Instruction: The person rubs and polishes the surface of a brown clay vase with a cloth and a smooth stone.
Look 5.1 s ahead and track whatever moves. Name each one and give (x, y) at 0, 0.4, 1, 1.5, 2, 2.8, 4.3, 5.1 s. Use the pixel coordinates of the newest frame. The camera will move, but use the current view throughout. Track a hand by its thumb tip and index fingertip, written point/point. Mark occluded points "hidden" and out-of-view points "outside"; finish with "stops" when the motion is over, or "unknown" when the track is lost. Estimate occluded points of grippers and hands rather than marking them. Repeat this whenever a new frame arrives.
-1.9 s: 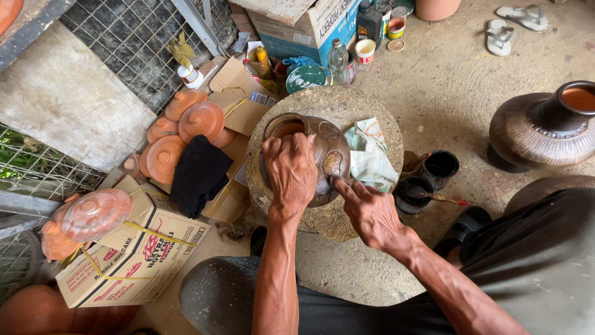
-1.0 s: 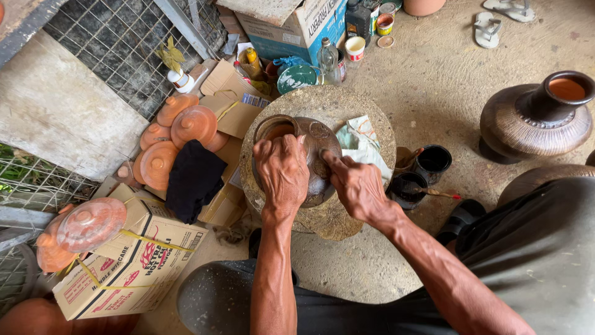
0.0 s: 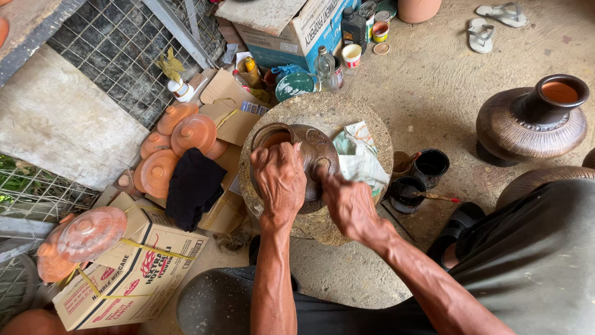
brown clay vase with embossed motifs: (303, 165) (304, 165) (294, 154) (292, 150) (287, 147) (280, 153) (273, 155) (271, 159)
small dark gray-brown polishing cloth: (321, 171) (332, 177) (340, 175) (310, 158) (305, 151) (298, 169) (296, 166) (290, 171)
left hand: (297, 144)/(292, 153) (296, 144)/(291, 151) (268, 118)/(258, 131) (253, 112)/(245, 130) (244, 111)/(238, 128) (232, 118)/(229, 136) (221, 125)/(219, 146) (221, 125)/(219, 148)
right hand: (331, 185)/(320, 166) (344, 189)/(330, 174) (345, 185)/(340, 169) (313, 179)/(317, 148) (311, 188)/(310, 155) (304, 193)/(298, 164) (302, 187)/(296, 162) (301, 192)/(293, 166)

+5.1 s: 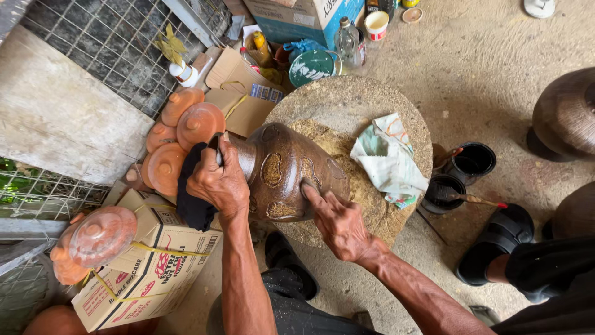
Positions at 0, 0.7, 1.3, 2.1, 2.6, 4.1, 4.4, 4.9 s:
small dark gray-brown polishing cloth: (308, 186) (320, 192) (318, 185) (301, 166) (312, 189) (368, 188) (349, 190) (358, 189)
left hand: (223, 137)/(223, 163) (220, 136)/(220, 162) (219, 139)/(219, 164) (219, 140)/(220, 166) (217, 144)/(218, 167) (212, 144)/(216, 170) (209, 143)/(214, 169) (218, 146)/(213, 160)
right hand: (321, 208)/(311, 184) (332, 214)/(323, 188) (330, 206)/(322, 183) (315, 194)/(303, 167) (324, 208)/(311, 183) (373, 194)/(364, 182) (351, 202)/(348, 186) (358, 197)/(355, 182)

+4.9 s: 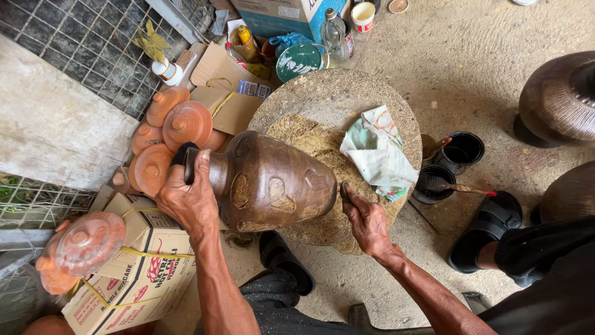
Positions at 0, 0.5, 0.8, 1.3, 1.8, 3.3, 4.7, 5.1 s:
small dark gray-brown polishing cloth: (345, 191) (318, 185) (314, 183) (327, 192) (322, 189) (311, 197) (321, 190) (314, 188)
left hand: (200, 153)/(195, 167) (192, 153)/(197, 176) (192, 153)/(196, 178) (195, 157)/(196, 179) (204, 158)/(198, 183) stops
right hand: (346, 199)/(342, 183) (327, 205)/(319, 178) (323, 203)/(314, 179) (334, 204)/(326, 184) (326, 203)/(318, 183) (324, 220)/(316, 197) (329, 202)/(320, 182) (325, 200)/(317, 184)

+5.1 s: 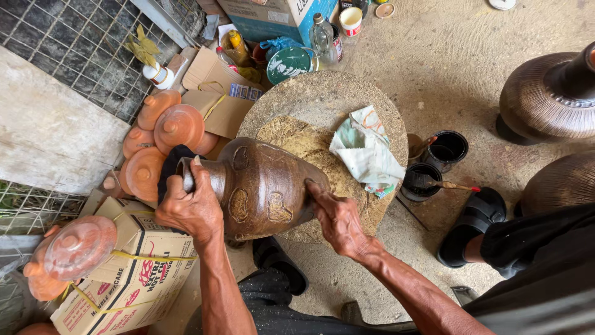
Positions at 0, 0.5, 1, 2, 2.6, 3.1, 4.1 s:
brown clay vase with embossed motifs: (260, 187) (263, 186) (261, 187) (260, 193) (266, 186) (310, 182) (317, 172)
small dark gray-brown polishing cloth: (309, 185) (309, 187) (321, 190) (326, 204) (345, 188) (434, 167) (422, 165)
left hand: (194, 158)/(193, 185) (198, 157)/(194, 184) (196, 157)/(194, 182) (193, 160)/(192, 186) (204, 157)/(197, 183) (310, 142)/(288, 158) (319, 146)/(300, 156)
right hand: (320, 197)/(312, 182) (318, 203)/(309, 180) (330, 205)/(321, 187) (330, 209)/(321, 193) (348, 191)/(337, 186) (437, 161)/(429, 155) (431, 153)/(426, 163)

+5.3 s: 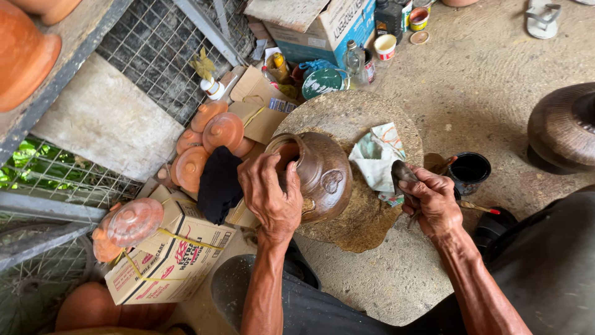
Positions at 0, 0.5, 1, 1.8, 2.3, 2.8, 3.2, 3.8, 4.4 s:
brown clay vase with embossed motifs: (311, 175) (294, 175) (294, 175) (294, 175) (300, 175) (306, 171) stops
small dark gray-brown polishing cloth: (404, 179) (361, 237) (368, 233) (345, 221) (328, 180) (332, 175) (328, 190) (327, 182) (332, 176)
left hand: (293, 163)/(275, 154) (340, 220)/(330, 198) (356, 230)/(351, 232) (344, 217)/(348, 215) (296, 169)/(276, 156) (302, 159)/(294, 171) stops
right hand: (403, 181)/(399, 174) (359, 224)/(350, 224) (372, 220)/(369, 213) (351, 233)/(343, 215) (343, 195)/(333, 184) (349, 191)/(333, 172) (343, 203)/(326, 178) (345, 204)/(330, 182) (345, 190)/(334, 174)

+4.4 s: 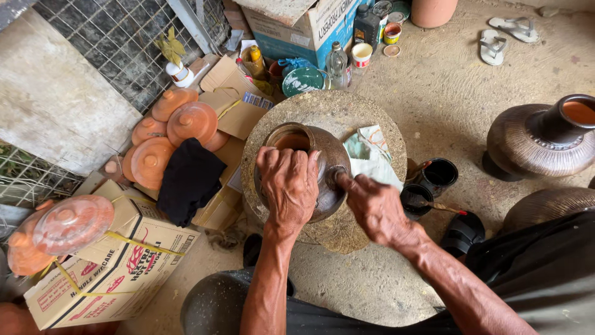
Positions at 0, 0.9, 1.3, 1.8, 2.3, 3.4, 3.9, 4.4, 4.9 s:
small dark gray-brown polishing cloth: (338, 175) (348, 174) (344, 170) (341, 169) (337, 168) (331, 184) (332, 186) (338, 187) (341, 169)
right hand: (352, 190)/(341, 172) (356, 192)/(349, 172) (350, 193)/(344, 168) (347, 188)/(342, 165) (349, 187)/(342, 162) (347, 198)/(334, 176) (346, 208)/(335, 180) (351, 203)/(338, 180) (350, 187)/(342, 165)

